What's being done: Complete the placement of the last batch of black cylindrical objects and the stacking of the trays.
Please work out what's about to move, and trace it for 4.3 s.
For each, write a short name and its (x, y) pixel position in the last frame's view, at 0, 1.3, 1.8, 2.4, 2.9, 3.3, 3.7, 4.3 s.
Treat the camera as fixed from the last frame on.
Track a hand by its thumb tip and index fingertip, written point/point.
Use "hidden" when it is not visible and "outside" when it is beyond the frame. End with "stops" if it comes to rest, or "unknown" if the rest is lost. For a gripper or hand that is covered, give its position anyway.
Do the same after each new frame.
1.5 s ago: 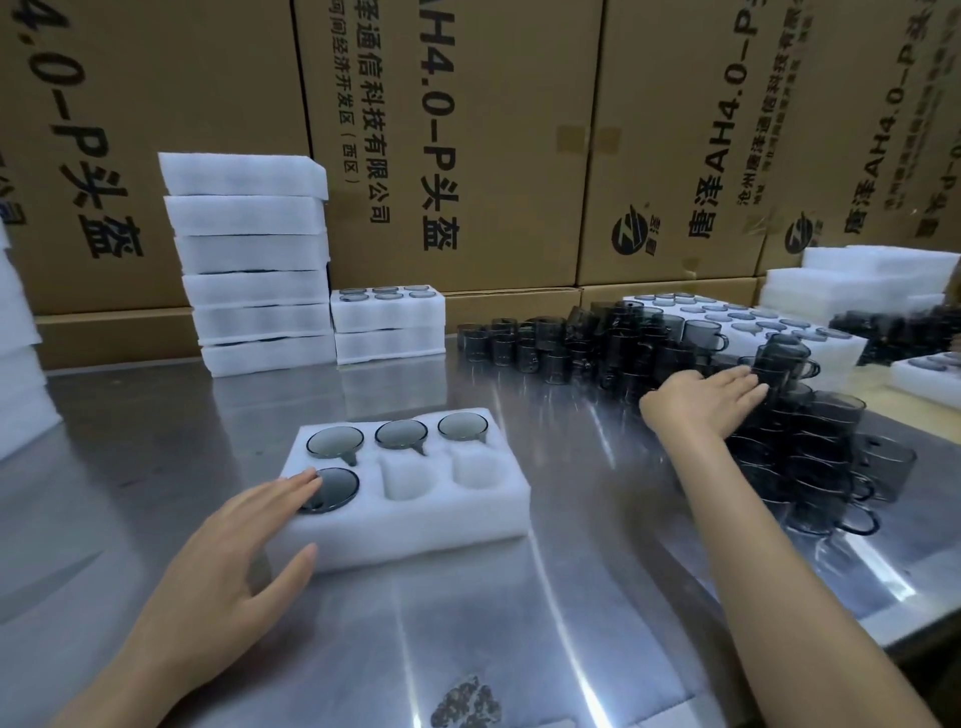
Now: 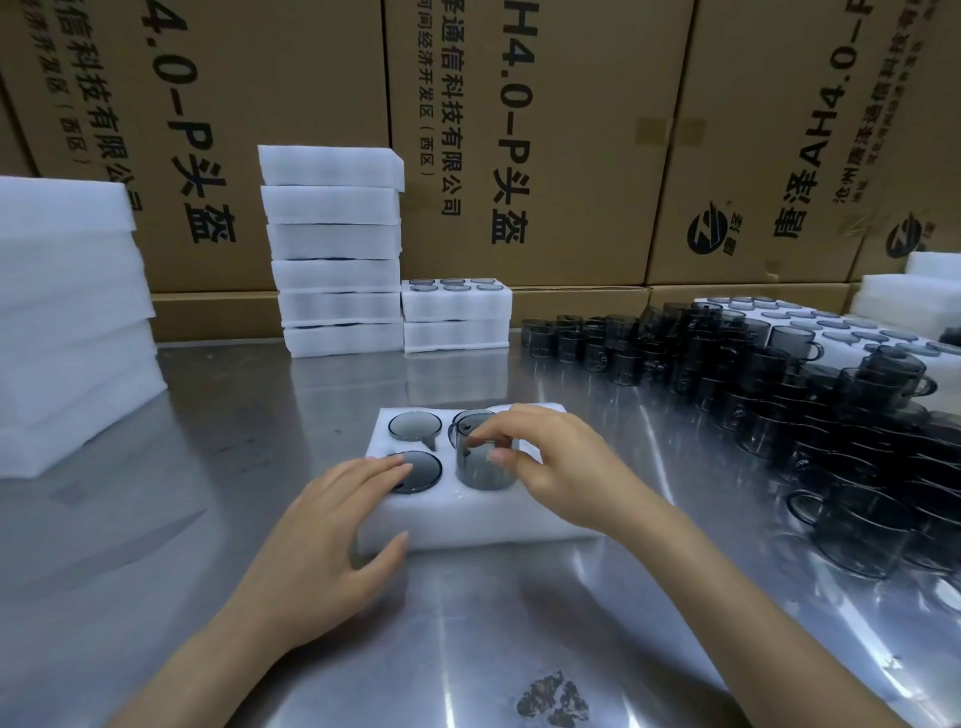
white foam tray: (468, 483) (468, 483) (468, 483) (468, 483) (468, 483) (468, 483) (468, 483) (491, 467)
smoky black glass mug: hidden hidden (708, 432) (611, 398) (556, 446) (555, 454) (558, 466) (559, 457)
left hand: (407, 535)/(414, 468) (455, 534)/(468, 473) (454, 531)/(468, 471) (453, 528)/(466, 473) (452, 529)/(467, 472) (458, 530)/(465, 478) (566, 530)/(563, 433) (434, 456)/(400, 403)
right hand: (489, 444)/(468, 435) (687, 427)/(706, 415) (691, 428)/(702, 414) (613, 388)/(620, 402) (548, 447)/(562, 457) (535, 462)/(559, 474) (563, 452)/(540, 413) (569, 444)/(565, 469)

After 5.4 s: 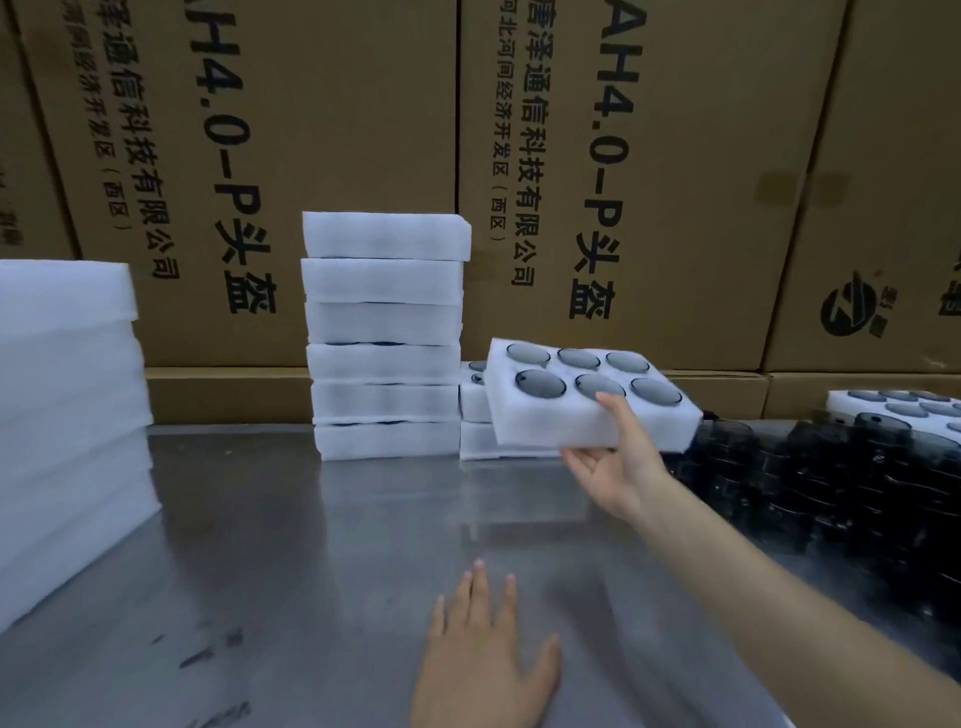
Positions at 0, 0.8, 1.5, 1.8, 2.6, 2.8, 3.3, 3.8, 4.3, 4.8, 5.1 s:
white foam tray: (589, 398) (532, 356) stops
white foam tray: (63, 296) (63, 296) (63, 296) (63, 296) outside outside outside outside outside outside outside
smoky black glass mug: (599, 387) (526, 336) (530, 342) (530, 342) (530, 342) (530, 342) (530, 342) (530, 342) (530, 342) hidden hidden
smoky black glass mug: (655, 392) (566, 332) (573, 343) (573, 343) (573, 343) (573, 343) (573, 343) (573, 343) (573, 343) hidden hidden
left hand: (563, 620)/(520, 546) (544, 589)/(508, 584) (531, 608)/(509, 549) outside/(536, 645) outside outside outside (396, 658)/(431, 636) (463, 706)/(441, 622) (470, 719)/(468, 640) (469, 721)/(472, 642)
right hand: (587, 394)/(581, 408) (519, 334)/(524, 361) (527, 504)/(512, 552) (543, 628)/(564, 695) (532, 707)/outside (538, 702)/outside (729, 657)/(706, 640) (689, 646)/(667, 660) (771, 581)/(768, 551) (750, 500)/(790, 459) (744, 494)/(789, 452)

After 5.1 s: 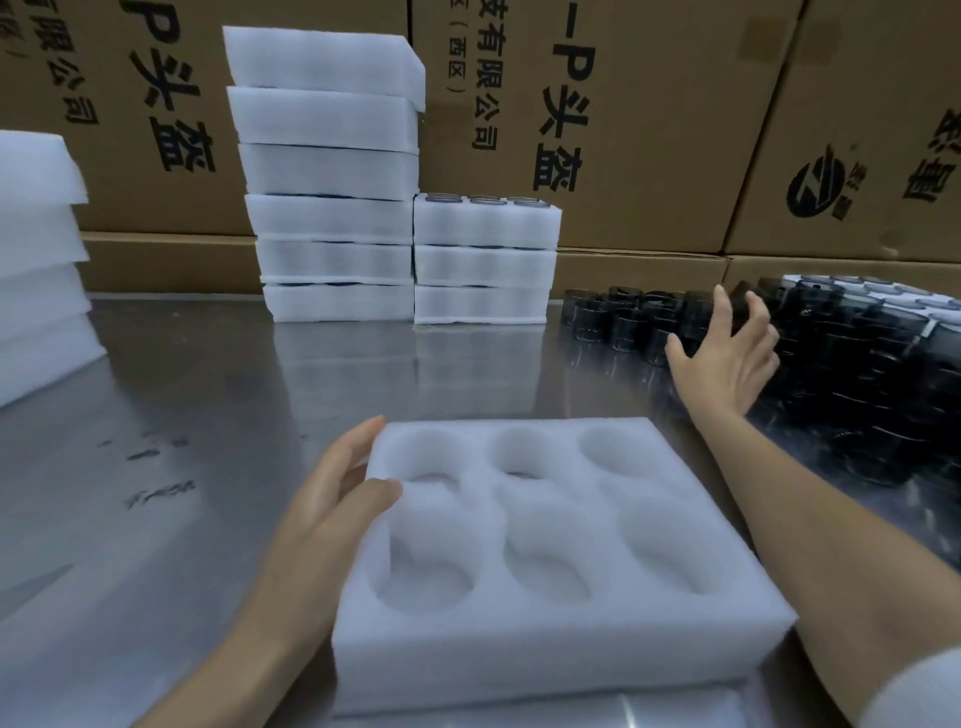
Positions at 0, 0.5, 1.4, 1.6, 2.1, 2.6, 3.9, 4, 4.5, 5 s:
smoky black glass mug: hidden (713, 333) (435, 426) (423, 431) (436, 443) (428, 461) (419, 462) stops
smoky black glass mug: hidden hidden hidden hidden hidden hidden (694, 365) (688, 378) (720, 406) (546, 421)
left hand: (389, 480)/(393, 420) (396, 478)/(399, 423) (387, 472)/(400, 406) (396, 465)/(424, 433) (396, 466)/(399, 402) (379, 487)/(438, 436) (391, 505)/(426, 424) (392, 505)/(426, 422) (391, 503)/(421, 425) (388, 501)/(421, 430)
right hand: (678, 338)/(724, 296) (710, 340)/(719, 341) (384, 417)/(447, 421) (357, 416)/(419, 423) (433, 314)/(452, 385) (440, 465)/(429, 411) (683, 375)/(691, 371) (673, 378)/(680, 378) (671, 392)/(730, 358) (489, 426)/(540, 370)

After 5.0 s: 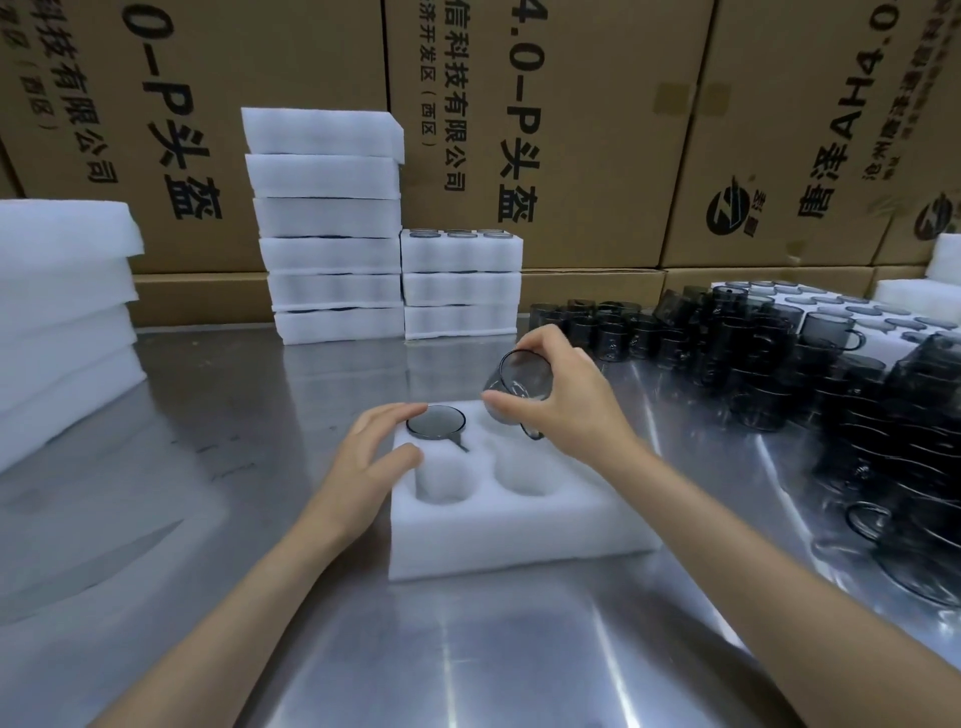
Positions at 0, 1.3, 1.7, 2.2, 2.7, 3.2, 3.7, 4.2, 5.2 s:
smoky black glass mug: (520, 387) (503, 419) stops
smoky black glass mug: hidden hidden hidden hidden hidden (744, 341) (573, 396) (569, 394) (583, 399)
left hand: (416, 451)/(433, 405) (493, 452)/(502, 401) (489, 444)/(507, 401) (475, 443)/(502, 424) (481, 438)/(504, 424) (477, 441)/(504, 424) (479, 445)/(501, 422) (471, 453)/(502, 424) (481, 441)/(503, 406)
right hand: (482, 394)/(513, 356) (513, 409)/(491, 395) (656, 387)/(656, 366) (724, 391)/(748, 347) (738, 389)/(772, 359) (730, 355)/(718, 325) (530, 360)/(540, 360) (547, 401)/(521, 360) (583, 350)/(572, 332)

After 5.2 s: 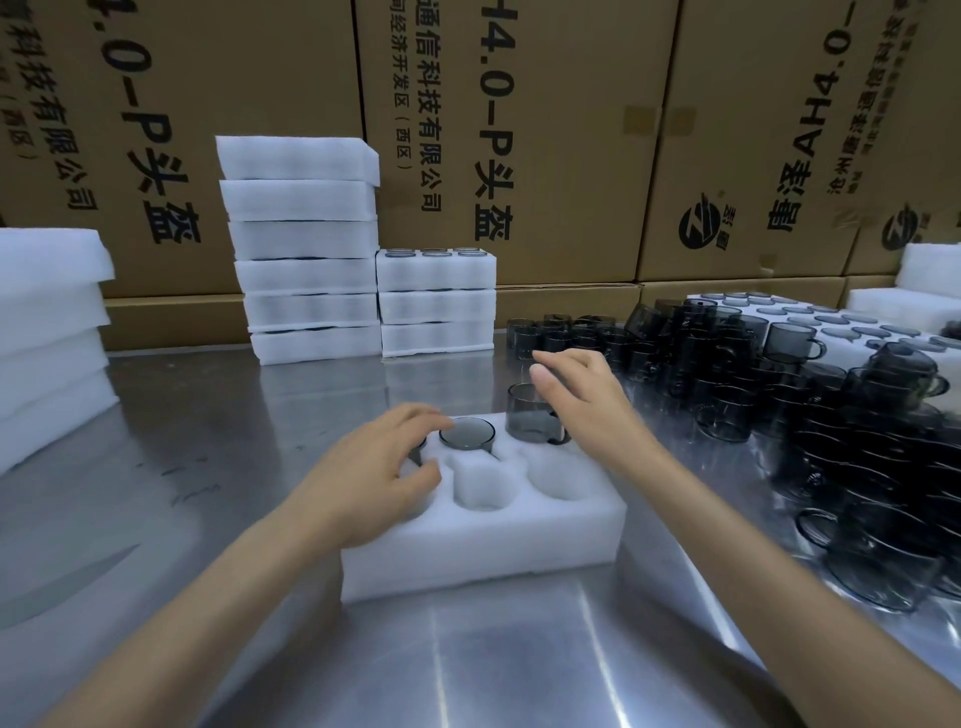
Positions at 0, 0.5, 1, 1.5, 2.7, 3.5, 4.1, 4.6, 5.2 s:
smoky black glass mug: hidden hidden hidden hidden hidden (674, 445) (423, 457) (395, 476) (394, 481)
left hand: (436, 456)/(460, 421) (529, 437)/(524, 373) (523, 449)/(530, 394) (522, 453)/(535, 403) (495, 440)/(510, 429) (390, 462)/(424, 462) (456, 494)/(425, 426) (372, 476)/(371, 410) (331, 493)/(364, 413)
right hand: (537, 365)/(530, 347) (553, 434)/(533, 374) (535, 419)/(530, 378) (557, 443)/(533, 389) (633, 417)/(639, 391) (674, 428)/(679, 427) (407, 395)/(421, 442) (373, 477)/(388, 417) (343, 522)/(368, 428)

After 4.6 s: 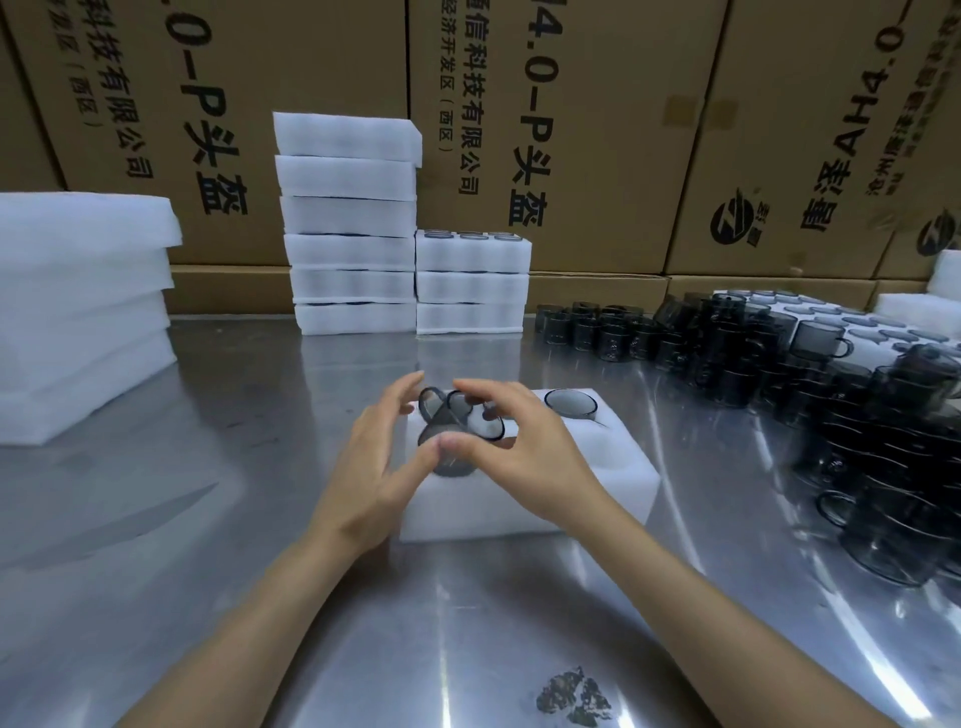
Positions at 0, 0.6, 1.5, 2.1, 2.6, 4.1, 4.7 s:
smoky black glass mug: hidden hidden hidden hidden (651, 412) (532, 435) (531, 442)
left hand: (440, 432)/(433, 376) (405, 444)/(431, 377) (391, 455)/(412, 419) (398, 462)/(419, 421) (401, 464)/(423, 422) (406, 450)/(428, 420) (521, 487)/(527, 403)
right hand: (438, 433)/(449, 382) (413, 470)/(432, 391) (586, 369)/(578, 355) (707, 441)/(759, 426) (634, 411)/(641, 377) (526, 430)/(542, 445) (545, 429)/(524, 384)

